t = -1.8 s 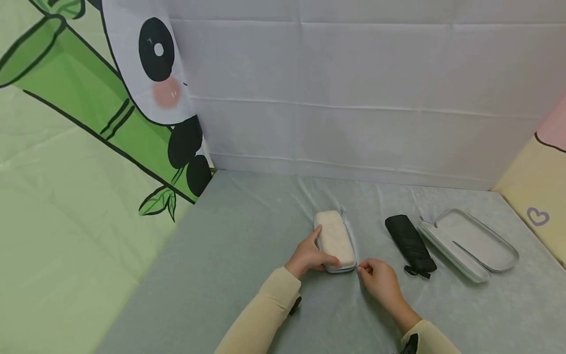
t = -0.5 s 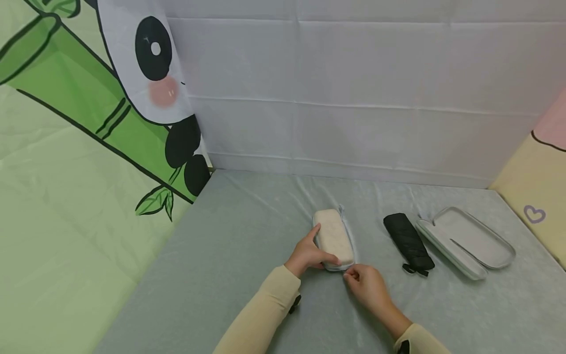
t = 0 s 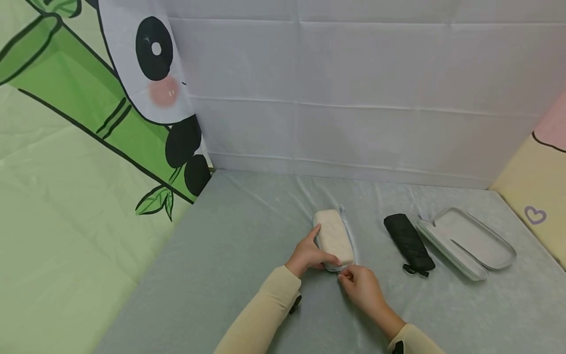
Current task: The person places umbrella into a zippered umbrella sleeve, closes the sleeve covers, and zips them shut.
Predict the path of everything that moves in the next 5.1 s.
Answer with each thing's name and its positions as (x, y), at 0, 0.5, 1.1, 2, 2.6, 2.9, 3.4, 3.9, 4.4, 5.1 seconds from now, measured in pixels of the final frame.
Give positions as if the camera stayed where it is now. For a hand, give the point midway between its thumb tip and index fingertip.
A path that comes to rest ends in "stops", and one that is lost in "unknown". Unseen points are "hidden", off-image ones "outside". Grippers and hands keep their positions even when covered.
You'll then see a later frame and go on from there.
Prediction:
cream zippered umbrella case: (334, 239) (334, 239) (333, 240) (331, 248) (335, 254) (337, 257) (340, 258) stops
left hand: (322, 241) (322, 241) (317, 217) (310, 225) (299, 242) (300, 251) (303, 244) (318, 249) stops
right hand: (331, 277) (327, 277) (328, 276) (336, 279) (357, 278) (364, 274) (368, 271) (372, 269) stops

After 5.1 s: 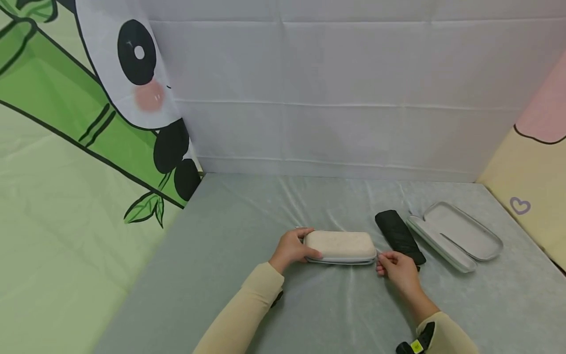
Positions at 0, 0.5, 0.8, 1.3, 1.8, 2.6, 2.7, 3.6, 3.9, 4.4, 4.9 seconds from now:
right hand: (370, 256) (369, 259) (369, 261) (367, 264) (365, 266) (358, 265) (358, 264) (352, 266) (351, 266) (343, 266) (336, 266)

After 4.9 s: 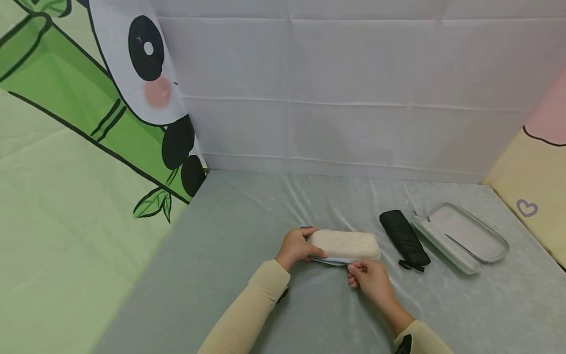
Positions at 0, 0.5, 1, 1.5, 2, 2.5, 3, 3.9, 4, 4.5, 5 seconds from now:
cream zippered umbrella case: (345, 246) (344, 246) (344, 246) (344, 246) (344, 246) (344, 242) (342, 231) (350, 238) (353, 239) (357, 239) (358, 239)
left hand: (314, 240) (314, 240) (314, 240) (314, 240) (314, 240) (314, 240) (314, 237) (332, 257) (337, 258) (339, 256) (348, 233)
right hand: (340, 268) (334, 268) (326, 267) (321, 267) (316, 266) (322, 261) (327, 256) (355, 257) (359, 258) (366, 257) (367, 257)

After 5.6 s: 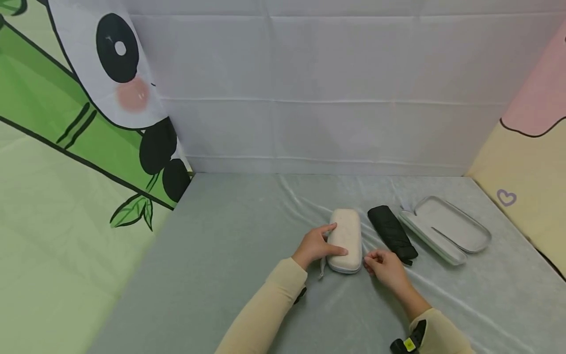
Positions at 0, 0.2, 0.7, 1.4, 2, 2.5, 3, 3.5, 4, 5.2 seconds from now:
right hand: (357, 260) (357, 261) (357, 264) (356, 268) (356, 271) (355, 273) (352, 277) (349, 279) (344, 281) (336, 282)

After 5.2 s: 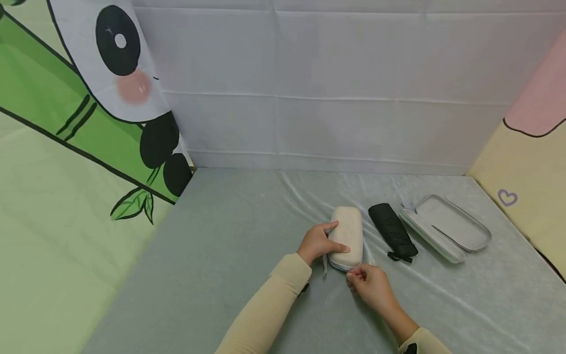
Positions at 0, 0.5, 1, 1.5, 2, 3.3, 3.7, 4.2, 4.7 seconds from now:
right hand: (339, 276) (338, 270) (332, 269) (321, 276) (317, 273) (312, 266) (313, 265) (348, 246) (350, 250)

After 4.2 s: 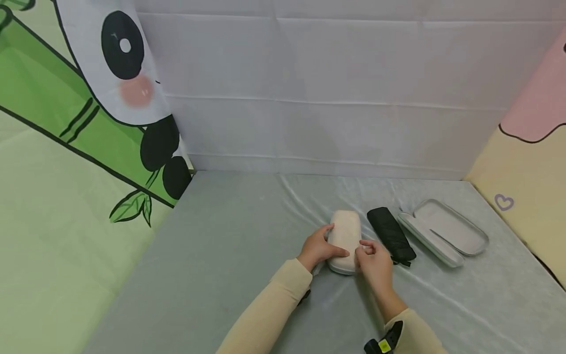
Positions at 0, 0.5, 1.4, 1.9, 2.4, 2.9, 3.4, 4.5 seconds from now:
cream zippered umbrella case: (345, 241) (347, 240) (257, 230) (248, 240) stops
open grey zippered umbrella case: (442, 232) (442, 232) (442, 232) (442, 232) (442, 232) (450, 243) (449, 246) (455, 243)
left hand: (332, 237) (331, 241) (240, 230) (231, 241) (255, 228) (303, 238) (325, 239) (369, 231)
right hand: (348, 245) (350, 249) (398, 257) (416, 258) (492, 244) (479, 249) (475, 254) (472, 257)

